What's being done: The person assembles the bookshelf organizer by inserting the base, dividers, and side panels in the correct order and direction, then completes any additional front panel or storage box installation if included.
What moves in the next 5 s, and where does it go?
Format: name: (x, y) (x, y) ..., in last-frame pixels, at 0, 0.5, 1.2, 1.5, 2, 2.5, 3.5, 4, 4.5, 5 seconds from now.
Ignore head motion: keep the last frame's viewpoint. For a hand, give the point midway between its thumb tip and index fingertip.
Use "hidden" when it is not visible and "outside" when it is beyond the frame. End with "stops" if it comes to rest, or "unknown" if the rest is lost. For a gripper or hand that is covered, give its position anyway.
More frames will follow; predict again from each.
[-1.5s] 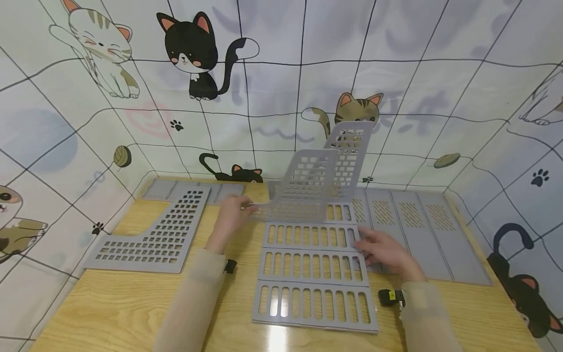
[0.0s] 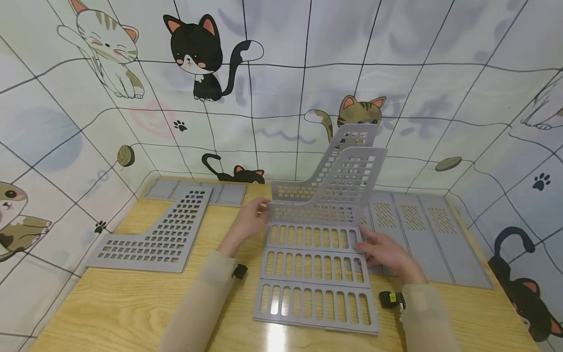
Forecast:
gray L-shaped lattice divider: (167, 237) (167, 237) (169, 236) (169, 237) (169, 228) (204, 199) (245, 207) (243, 210) (254, 213) (264, 217)
left hand: (272, 207) (217, 194) (165, 238) (164, 240) (164, 228) (190, 211) (231, 216) (229, 220) (238, 225) (248, 227)

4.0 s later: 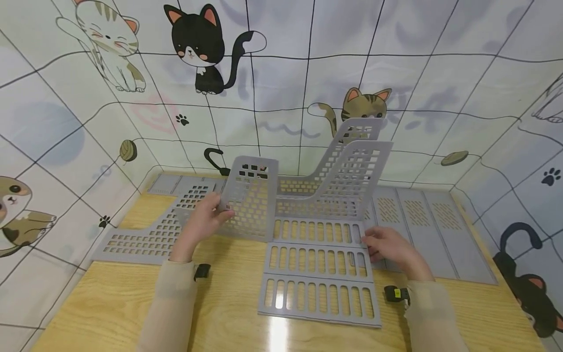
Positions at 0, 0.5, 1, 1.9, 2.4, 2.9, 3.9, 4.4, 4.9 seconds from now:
gray L-shaped lattice divider: (245, 205) (258, 209) (267, 212) (271, 209) (292, 212) (319, 215) (336, 216) (341, 217) (346, 216)
left hand: (231, 215) (241, 220) (251, 223) (229, 222) (248, 227) (261, 231) (275, 230) (279, 229) (283, 224)

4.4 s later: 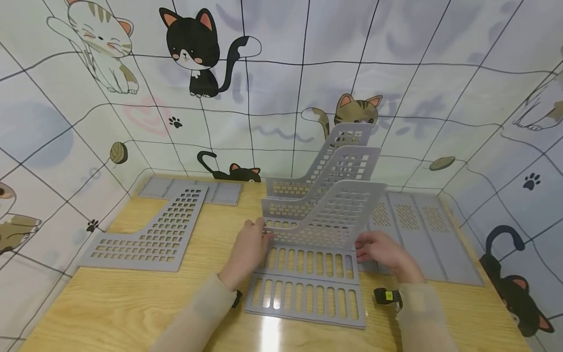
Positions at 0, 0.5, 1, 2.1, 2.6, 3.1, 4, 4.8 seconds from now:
gray L-shaped lattice divider: (334, 220) (340, 218) (345, 211) stops
gray L-shaped lattice divider: (162, 235) (162, 235) (162, 235) (166, 235) (169, 231) (190, 212) (236, 223) (227, 227)
left hand: (273, 232) (277, 228) (266, 221) (167, 235) (167, 227) (174, 212) (216, 227) (210, 235)

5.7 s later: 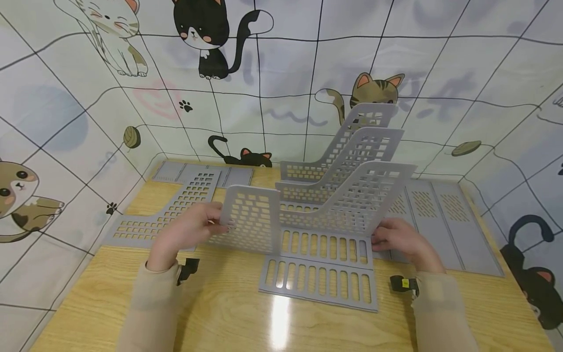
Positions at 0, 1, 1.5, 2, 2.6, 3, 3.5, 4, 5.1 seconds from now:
gray L-shaped lattice divider: (248, 224) (289, 239) (303, 235) (315, 232) (350, 239) (352, 239) (351, 237) (352, 240) (358, 242)
left hand: (231, 232) (232, 239) (238, 247) (243, 243) (269, 251) (270, 251) (270, 250) (272, 250) (200, 212)
right hand: (371, 228) (380, 240) (377, 243) (377, 243) (371, 238) (374, 239) (374, 245) (374, 245) (374, 251)

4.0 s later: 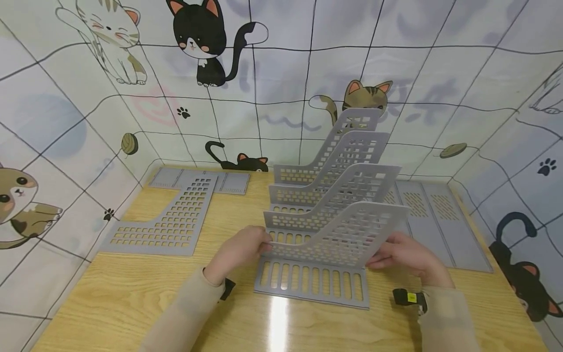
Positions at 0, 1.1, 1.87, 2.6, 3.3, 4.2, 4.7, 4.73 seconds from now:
gray L-shaped lattice divider: (173, 221) (173, 221) (177, 220) (200, 224) (222, 234) (238, 245) (235, 249) (234, 250)
left hand: (270, 251) (198, 215) (176, 229) (192, 230) (209, 238) (221, 252) (218, 260) (217, 261)

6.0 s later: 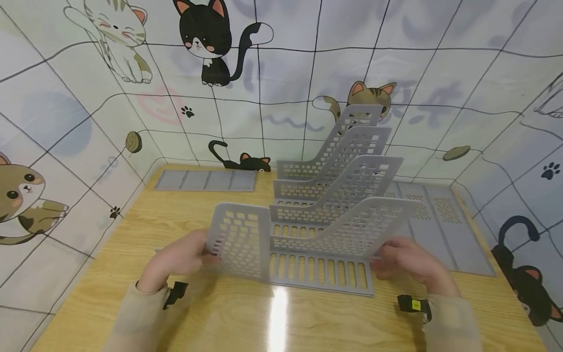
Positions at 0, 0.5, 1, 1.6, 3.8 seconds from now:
gray L-shaped lattice divider: (238, 247) (249, 248) (261, 253) (262, 251) (353, 253)
left hand: (225, 255) (237, 257) (249, 258) (213, 271) (285, 273)

